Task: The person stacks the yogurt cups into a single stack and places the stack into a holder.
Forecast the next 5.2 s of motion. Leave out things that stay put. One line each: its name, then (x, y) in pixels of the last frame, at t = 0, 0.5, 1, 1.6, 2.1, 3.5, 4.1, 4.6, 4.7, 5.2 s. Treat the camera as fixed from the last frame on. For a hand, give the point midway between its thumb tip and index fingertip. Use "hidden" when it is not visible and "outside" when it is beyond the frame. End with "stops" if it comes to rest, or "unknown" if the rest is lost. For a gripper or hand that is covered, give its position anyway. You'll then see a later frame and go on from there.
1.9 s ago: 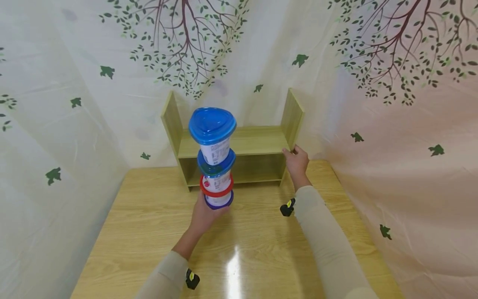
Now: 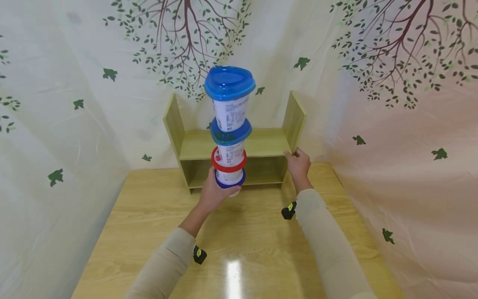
stack of four yogurt cups: (230, 138) (229, 131) (231, 123) (233, 114) (233, 109) (234, 97) (233, 93) stops
left hand: (232, 174) (231, 168) (232, 162) (233, 155) (233, 151) (234, 140) (233, 136) (234, 135) stops

